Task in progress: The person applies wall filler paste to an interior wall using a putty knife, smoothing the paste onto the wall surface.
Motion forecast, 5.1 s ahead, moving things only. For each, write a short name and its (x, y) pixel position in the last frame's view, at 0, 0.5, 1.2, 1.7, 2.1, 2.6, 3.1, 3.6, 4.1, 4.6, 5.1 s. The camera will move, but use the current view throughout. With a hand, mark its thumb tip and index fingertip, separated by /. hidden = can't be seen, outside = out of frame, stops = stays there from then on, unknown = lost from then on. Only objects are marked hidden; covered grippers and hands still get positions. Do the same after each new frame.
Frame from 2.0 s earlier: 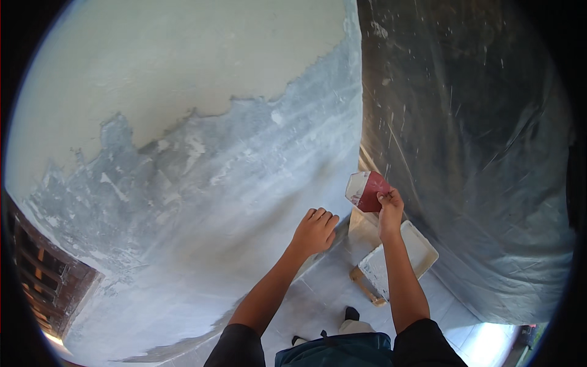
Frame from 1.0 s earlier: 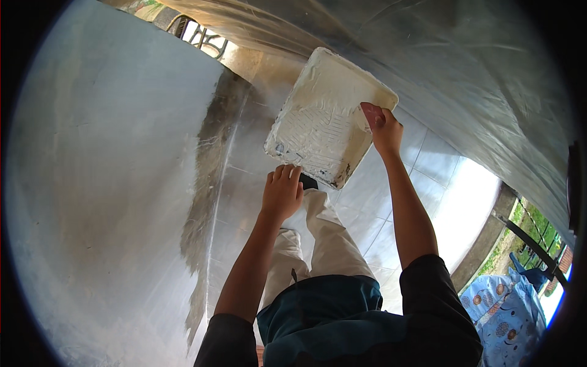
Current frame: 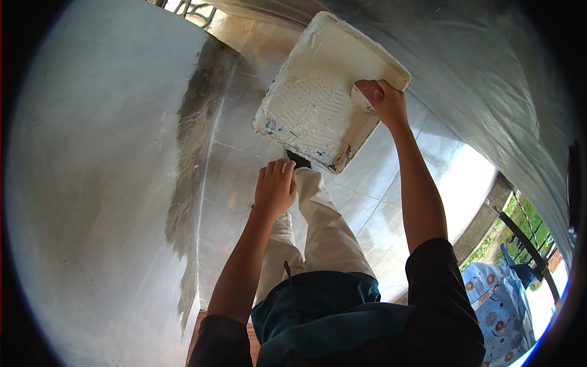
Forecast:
red plastic putty knife: (366, 95) (363, 102) (343, 116) (270, 111) (78, 218) hidden hidden hidden hidden hidden hidden
left hand: (293, 178)/(293, 164) (296, 182)/(295, 167) (289, 186)/(288, 169) (223, 176)/(210, 160) (103, 266)/(83, 267) unknown
right hand: (375, 91)/(375, 84) (372, 98)/(369, 90) (352, 110)/(351, 104) (284, 105)/(274, 92) (85, 221)/(66, 200) unknown

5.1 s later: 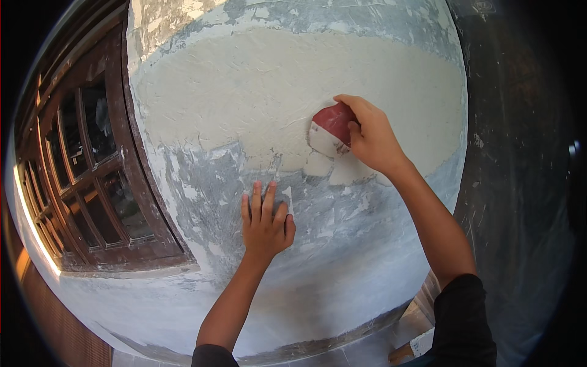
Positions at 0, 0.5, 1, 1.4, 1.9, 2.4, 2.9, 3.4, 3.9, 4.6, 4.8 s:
red plastic putty knife: (333, 128) (331, 136) (333, 139) (323, 144) (330, 121) (345, 124) (332, 149) (354, 139) (358, 146) (372, 155) (341, 159)
right hand: (350, 130)/(335, 105) (354, 126)/(337, 104) (355, 127)/(336, 107) (343, 129)/(319, 114) (348, 117)/(327, 100) (358, 123)/(344, 103) (357, 143)/(348, 122) (368, 139)/(364, 119) (374, 146)/(370, 127) (386, 157)/(385, 138) (364, 158)/(362, 138)

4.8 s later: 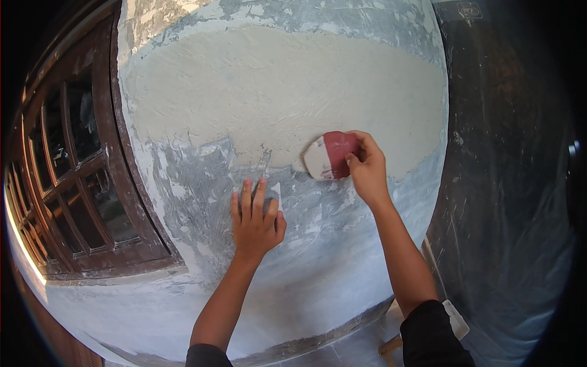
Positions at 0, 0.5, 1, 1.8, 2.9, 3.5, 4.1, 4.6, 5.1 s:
red plastic putty knife: (330, 155) (342, 154) (358, 162) (366, 203) (441, 342) outside outside outside outside
left hand: (277, 211)/(273, 201) (278, 211)/(274, 200) (278, 211)/(275, 200) (307, 237)/(309, 229) (398, 353)/(407, 345) outside/(398, 361) outside/(409, 357) stops
right hand: (353, 155)/(350, 135) (359, 156)/(357, 137) (370, 165)/(371, 147) (378, 207)/(380, 195) (445, 346)/(447, 342) outside outside outside outside

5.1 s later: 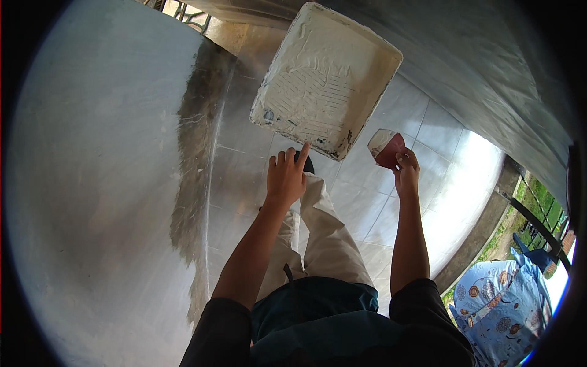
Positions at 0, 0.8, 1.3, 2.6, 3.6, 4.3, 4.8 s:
red plastic putty knife: (386, 148) (348, 57) (345, 57) (63, 110) hidden hidden hidden
left hand: (297, 172)/(305, 143) (298, 167)/(297, 140) (298, 170)/(296, 144) (98, 256)/(69, 251) unknown
right hand: (398, 156)/(398, 145) (355, 57)/(349, 51) (355, 57)/(348, 50) (64, 94)/(57, 77) unknown

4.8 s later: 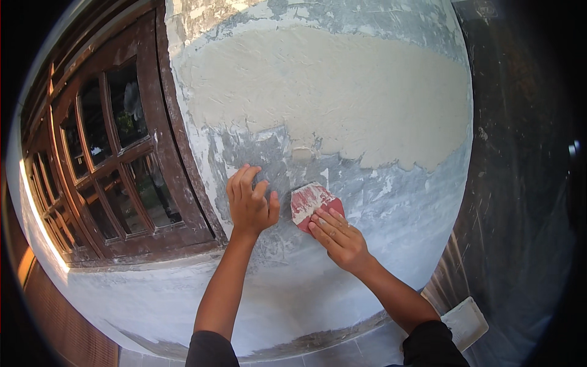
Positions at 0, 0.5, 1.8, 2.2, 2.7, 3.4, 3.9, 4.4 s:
red plastic putty knife: (316, 207) (329, 150) (328, 127) (325, 135) (332, 147) (332, 135) (332, 132) (342, 128)
left hand: (272, 191)/(265, 180) (278, 171)/(275, 158) stops
right hand: (319, 235)/(313, 223) (343, 142)/(338, 132) (343, 114)/(342, 102) (339, 122)/(338, 113) (345, 136)/(341, 126) (346, 120)/(343, 110) (349, 118)/(347, 109) (358, 117)/(355, 108)

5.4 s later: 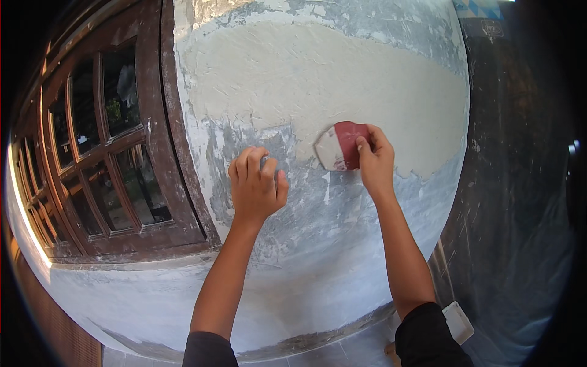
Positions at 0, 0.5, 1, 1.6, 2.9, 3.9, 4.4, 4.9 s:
red plastic putty knife: (341, 146) (346, 145) (353, 144) (353, 148) (376, 155) (435, 259) (449, 320) (454, 346)
right hand: (361, 136)/(359, 127) (366, 136)/(364, 127) (365, 138)/(365, 128) (366, 144)/(365, 135) (389, 154)/(388, 145) (445, 258)/(444, 253) (453, 322)/(454, 321) (456, 346)/(458, 345)

